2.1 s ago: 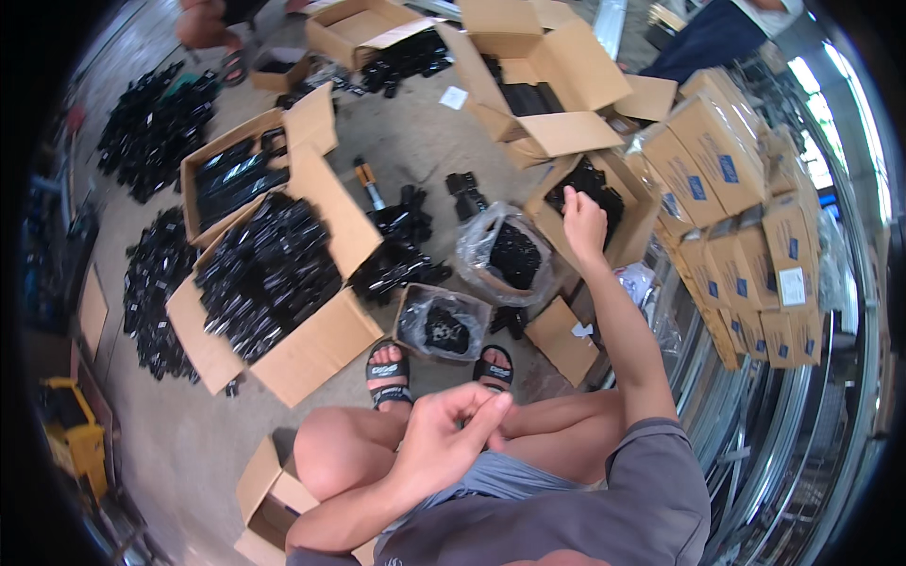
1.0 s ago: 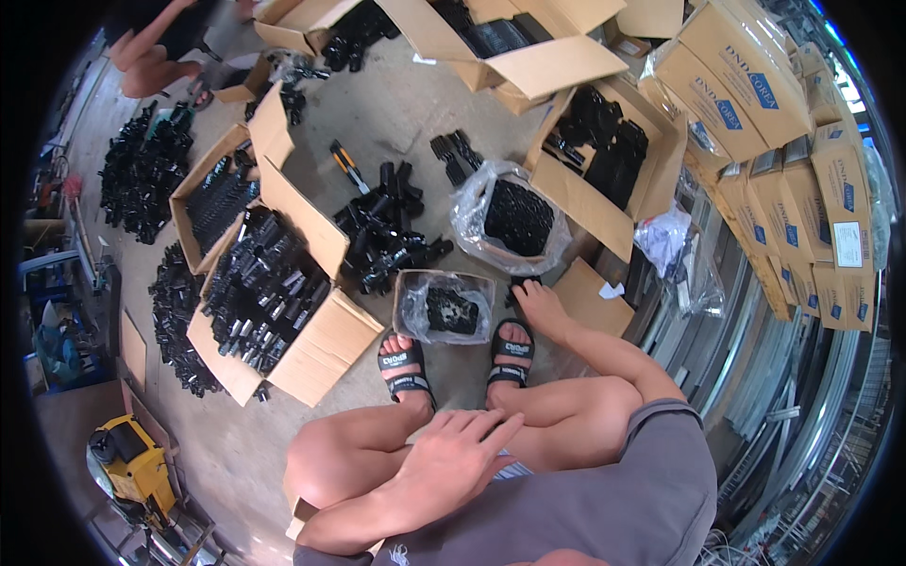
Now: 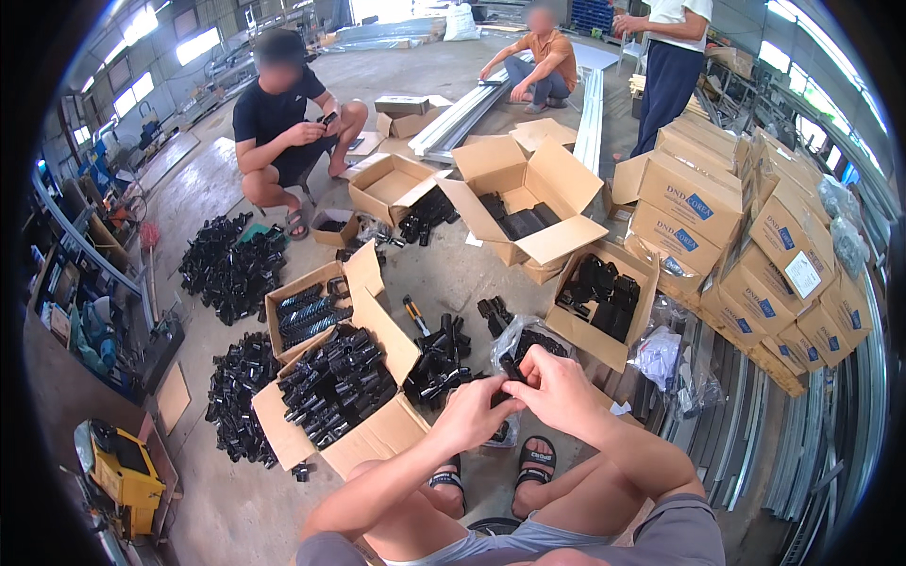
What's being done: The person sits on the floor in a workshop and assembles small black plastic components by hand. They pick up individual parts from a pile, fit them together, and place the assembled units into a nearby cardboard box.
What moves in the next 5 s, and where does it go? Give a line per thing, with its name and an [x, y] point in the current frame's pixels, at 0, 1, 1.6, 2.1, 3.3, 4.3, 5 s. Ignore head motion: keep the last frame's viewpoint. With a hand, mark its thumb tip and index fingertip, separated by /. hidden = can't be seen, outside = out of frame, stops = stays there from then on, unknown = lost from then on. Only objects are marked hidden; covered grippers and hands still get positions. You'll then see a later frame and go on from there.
black T-shaped joint bracket: [510, 376] [495, 366] [494, 366] [495, 373] [487, 368] [454, 368] [484, 381]
left hand: [518, 408]/[509, 391] [493, 399]/[497, 371] [505, 397]/[498, 373] [508, 400]/[503, 377] [491, 385]/[489, 378] [459, 383]/[445, 359] [483, 397]/[468, 371]
right hand: [510, 388]/[529, 375] [533, 374]/[541, 363] [526, 367]/[515, 356] [515, 371]/[508, 362] [548, 327]/[516, 330] [554, 365]/[553, 363] [495, 391]/[502, 377]

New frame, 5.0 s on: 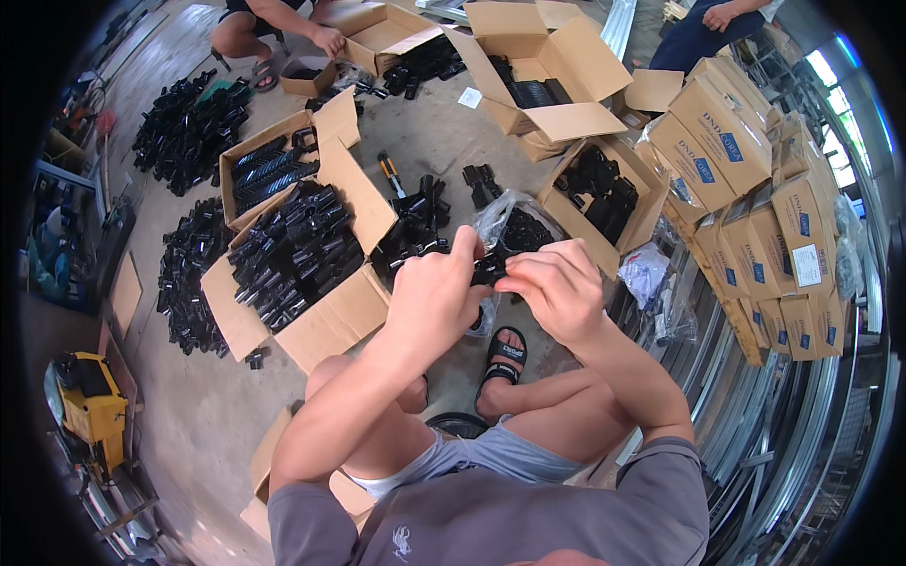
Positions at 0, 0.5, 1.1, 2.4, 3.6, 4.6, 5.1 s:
black T-shaped joint bracket: [488, 267] [497, 270] [491, 263] [504, 253] [399, 168] stops
left hand: [480, 287]/[469, 252] [487, 298]/[476, 271] [499, 296]/[480, 252] [501, 286]/[495, 261] [381, 192]/[390, 174] [376, 194]/[376, 174] [389, 202]/[376, 177]
right hand: [504, 285]/[520, 269] [502, 287]/[508, 276] [513, 272]/[502, 242] [526, 258]/[518, 260] [460, 316]/[457, 313] [458, 199]/[461, 185] [415, 181]/[423, 164]

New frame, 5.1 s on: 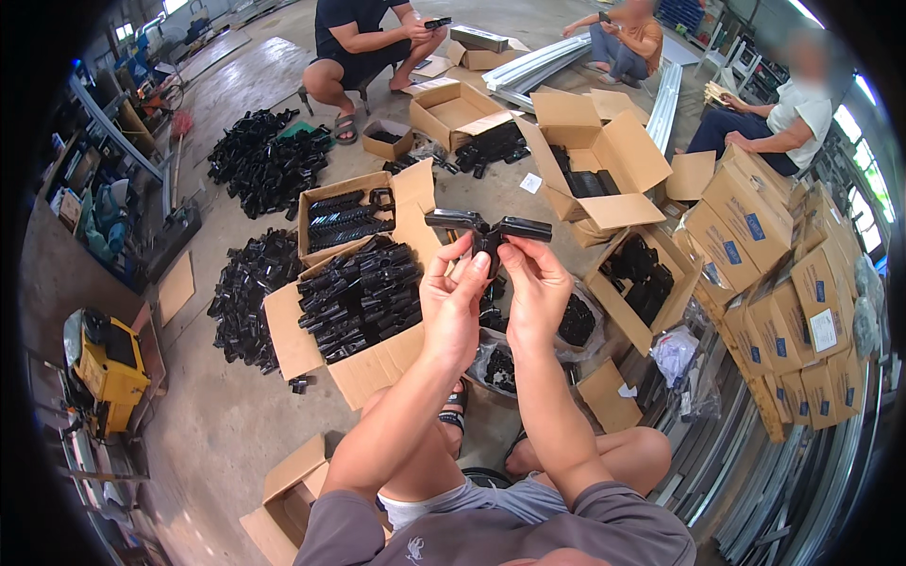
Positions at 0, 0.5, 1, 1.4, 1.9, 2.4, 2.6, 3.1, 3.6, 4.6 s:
black T-shaped joint bracket: [487, 233] [488, 236] [493, 238] [497, 242] [500, 243] [504, 243] [501, 243] [503, 242] [505, 244] [484, 239]
left hand: [481, 260]/[471, 239] [481, 258]/[469, 237] [486, 266]/[473, 245] [490, 271]/[478, 249] [495, 273]/[481, 253] [498, 273]/[484, 252] [496, 273]/[481, 251] [498, 271]/[485, 248] [495, 272]/[485, 253] [469, 258]/[470, 241]
right hand: [501, 248]/[508, 235] [509, 249]/[511, 237] [511, 252]/[510, 242] [511, 256]/[515, 246] [515, 260]/[515, 252] [524, 262]/[524, 255] [520, 260]/[520, 251] [522, 260]/[520, 252] [520, 262]/[521, 253] [576, 297]/[578, 302]

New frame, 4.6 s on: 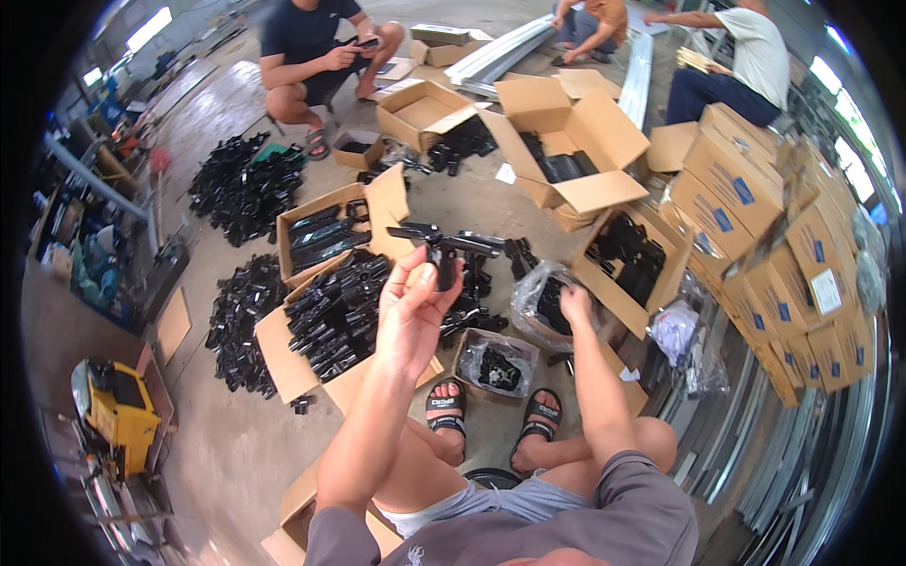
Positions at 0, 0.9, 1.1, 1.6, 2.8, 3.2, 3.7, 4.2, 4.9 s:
black T-shaped joint bracket: [443, 248] [416, 255] [407, 250] [412, 255] [480, 278] [522, 308] [537, 313] [545, 356] [552, 340]
black T-shaped joint half: [525, 255] [525, 255] [525, 255] [526, 243] [592, 248] [566, 314] [593, 330] [579, 351] [584, 328]
left hand: [429, 270]/[430, 251] [393, 265]/[408, 249] [387, 263]/[397, 247] [400, 272]/[394, 256] [480, 301]/[472, 280] [518, 334]/[512, 307] [534, 343]/[529, 319] [553, 380]/[551, 335] [545, 353]/[537, 327]
right hand: [565, 286]/[567, 291] [560, 326]/[561, 322] [563, 324]/[564, 321] [533, 255]/[536, 256] [577, 276]/[565, 270] [555, 322]/[567, 307] [551, 342]/[565, 317] [547, 376]/[562, 347] [567, 350]/[570, 313]

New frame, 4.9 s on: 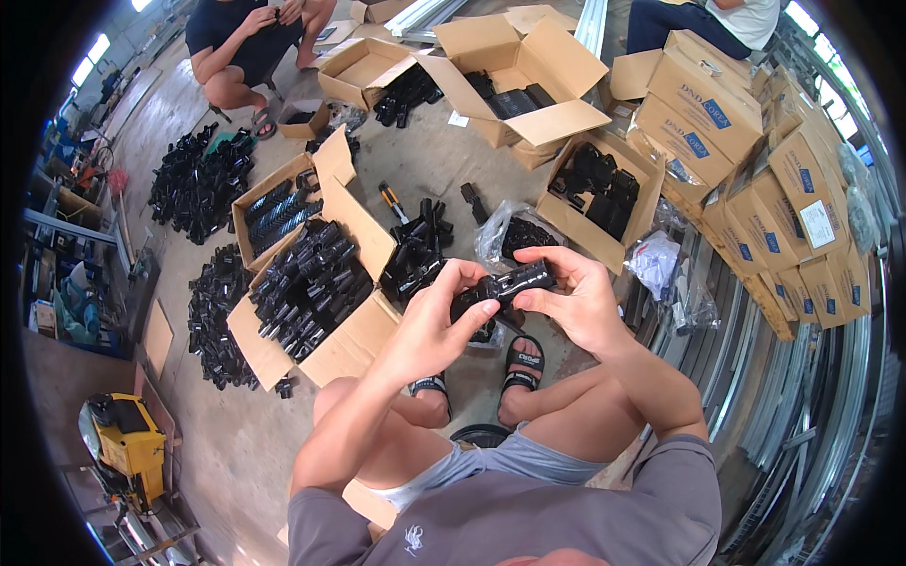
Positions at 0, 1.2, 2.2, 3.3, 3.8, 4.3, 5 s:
black T-shaped joint bracket: [500, 290] [499, 298] [501, 300] [494, 303] [494, 303] [449, 274] [416, 257]
black T-shaped joint half: [511, 280] [493, 290] [497, 290] [500, 290] [498, 289] [447, 260] [417, 245]
left hand: [494, 306]/[482, 277] [500, 317]/[494, 284] [507, 324]/[499, 287] [502, 324]/[497, 285] [504, 324]/[495, 287] [456, 293]/[440, 257] [420, 274]/[407, 241]
right hand: [517, 300]/[518, 258] [511, 307]/[515, 274] [512, 313]/[517, 276] [515, 311]/[512, 272] [514, 309]/[511, 273] [547, 237]/[542, 239] [532, 262]/[531, 255]

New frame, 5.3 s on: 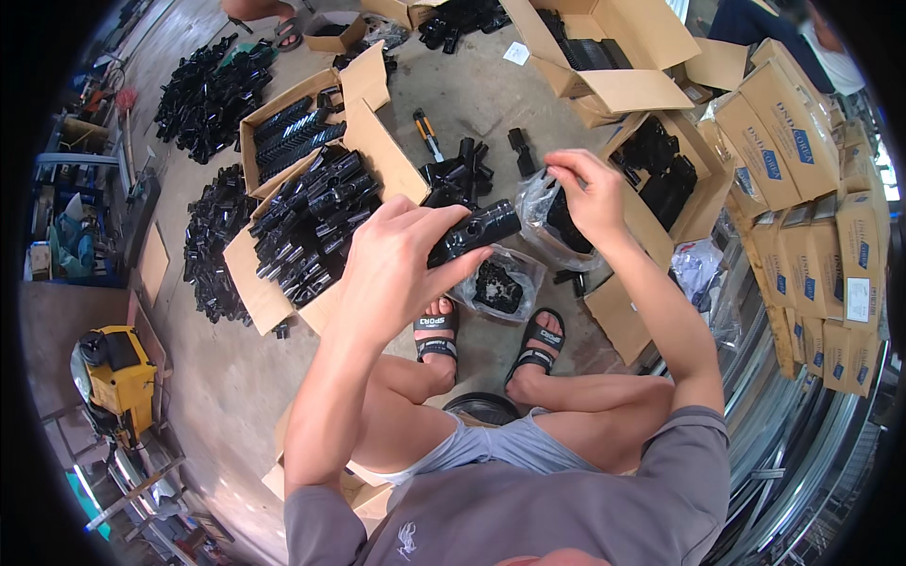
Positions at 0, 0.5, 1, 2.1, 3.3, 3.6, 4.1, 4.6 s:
black T-shaped joint bracket: [474, 233] [493, 271] [487, 289] [550, 288] [538, 310] [538, 310] [538, 317] [533, 306]
black T-shaped joint half: [478, 225] hidden hidden [565, 284] [550, 338] [553, 336] [549, 334] [545, 324]
small black screw: [549, 177] [501, 260] hidden hidden hidden hidden hidden hidden
left hand: [477, 255]/[464, 213] [513, 293]/[503, 254] [508, 306]/[501, 262] [551, 312]/[549, 275] [529, 298]/[531, 275] [532, 296]/[531, 272] [536, 302]/[538, 277] [533, 293]/[535, 273]
right hand: [557, 175]/[554, 165] [528, 282]/[516, 269] [535, 304]/[514, 291] [593, 293]/[592, 249] [600, 318]/[598, 311] [600, 317]/[599, 311] [600, 314]/[595, 307] [590, 293]/[588, 278]

